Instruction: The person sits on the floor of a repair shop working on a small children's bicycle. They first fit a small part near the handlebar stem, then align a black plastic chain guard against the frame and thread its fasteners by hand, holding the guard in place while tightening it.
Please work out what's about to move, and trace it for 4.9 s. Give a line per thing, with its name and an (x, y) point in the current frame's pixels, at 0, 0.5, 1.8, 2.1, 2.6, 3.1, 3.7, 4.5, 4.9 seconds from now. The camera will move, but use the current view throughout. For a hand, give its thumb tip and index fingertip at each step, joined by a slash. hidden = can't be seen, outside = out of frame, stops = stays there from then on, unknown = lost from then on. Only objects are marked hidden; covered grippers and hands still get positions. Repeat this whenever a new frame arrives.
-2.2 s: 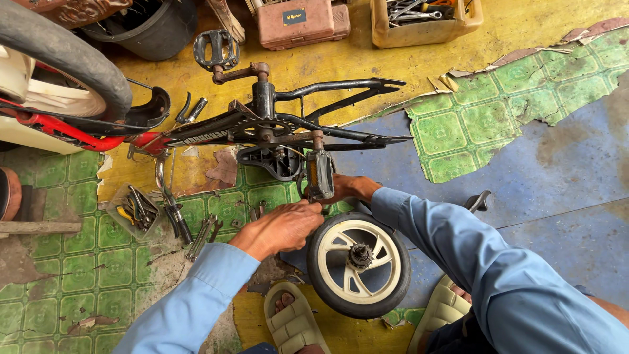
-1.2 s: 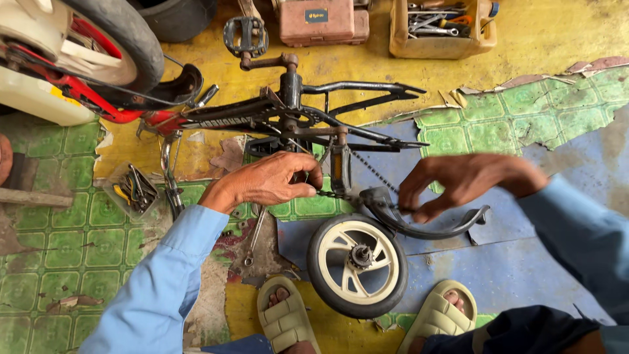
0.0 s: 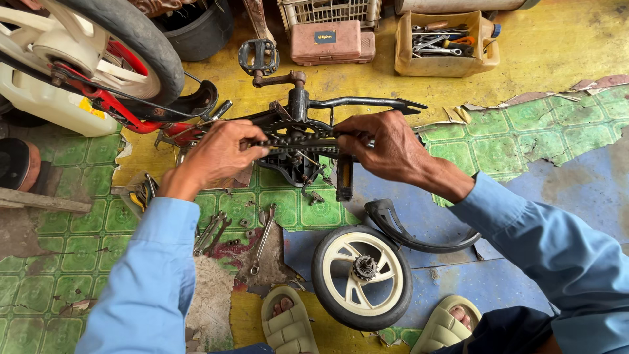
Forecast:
bicycle chain: (300, 143) (311, 131) (324, 139) stops
curved black plastic guard: (423, 246) (423, 246) (423, 246) (423, 246) (422, 247) (434, 232) (476, 187) (481, 111) (440, 109)
left hand: (265, 153)/(264, 143) (271, 133)/(269, 121) (285, 150)/(281, 135) (286, 150)/(281, 135) (291, 149)/(282, 136) (291, 149)/(283, 135) (292, 149)/(284, 135) (295, 146)/(283, 139) (301, 131)/(287, 122)
right hand: (344, 143)/(339, 131) (359, 141)/(354, 135) (374, 158)/(370, 149) (399, 186)/(395, 186) (429, 259)/(428, 244) (435, 241)/(435, 234) (471, 184)/(471, 183) (458, 120)/(464, 111) (424, 126)/(427, 125)

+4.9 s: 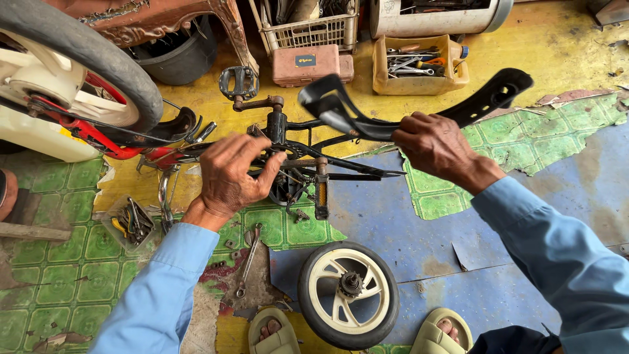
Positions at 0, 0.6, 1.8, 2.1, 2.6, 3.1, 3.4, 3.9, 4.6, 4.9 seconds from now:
curved black plastic guard: (413, 128) (394, 130) (370, 165) (366, 167) (361, 165) (362, 164) (367, 159) (358, 160) stops
left hand: (282, 153)/(267, 144) (300, 147)/(296, 129) (307, 151)/(307, 142) (309, 147)/(313, 131) (297, 147)/(307, 127) (299, 145)/(301, 138) (301, 142)/(302, 142) (306, 143)/(308, 136) (308, 137)/(308, 134) (307, 138)/(307, 135)
right hand: (401, 143)/(404, 142) (386, 154)/(371, 143) (385, 186)/(374, 156) (383, 187)/(369, 158) (390, 191)/(369, 159) (389, 191)/(367, 158) (385, 174)/(371, 157) (324, 145)/(323, 145) (320, 144)/(323, 148) (319, 143)/(322, 148)

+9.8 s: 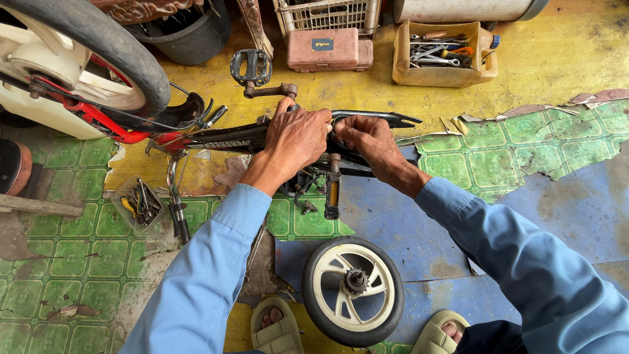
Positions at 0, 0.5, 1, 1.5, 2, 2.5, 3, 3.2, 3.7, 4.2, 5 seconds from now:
left hand: (325, 126)/(322, 130) (323, 126)/(322, 130) (325, 124)/(321, 129) (308, 125)/(310, 126) (312, 133)/(313, 129) (314, 130)/(315, 125) (517, 303)/(517, 294) (481, 325)/(484, 313) (346, 130)/(342, 126) (329, 120)/(331, 119) (333, 123)/(332, 120)
right hand: (338, 131)/(338, 138) (336, 132)/(335, 135) (336, 135)/(337, 136) (332, 136)/(332, 138) (331, 136)/(333, 139) (329, 138)/(328, 139) (344, 136)/(342, 137) (355, 134)/(353, 134) (339, 136)/(337, 136) (334, 135)/(333, 131) (339, 137)/(339, 135)

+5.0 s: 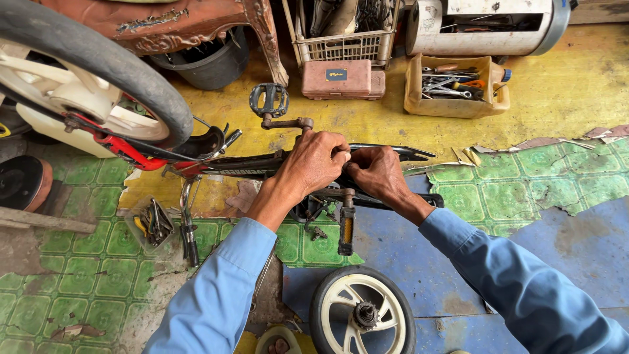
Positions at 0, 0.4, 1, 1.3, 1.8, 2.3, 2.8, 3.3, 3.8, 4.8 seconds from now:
curved black plastic guard: (378, 197) (379, 197) (384, 191) (393, 194) (383, 187) (382, 193) stops
left hand: (346, 153)/(346, 150) (347, 152)/(349, 150) (358, 150)/(356, 151) (360, 142)/(361, 145) (341, 143)/(343, 142) (316, 158)/(319, 153) stops
right hand: (351, 166)/(351, 162) (355, 166)/(355, 168) (361, 164)/(358, 167) (368, 161)/(365, 161) (363, 155)/(360, 161) (339, 157)/(340, 167) (339, 165)/(339, 170) (336, 163)/(335, 169) (335, 160)/(338, 167) (336, 159)/(340, 167)

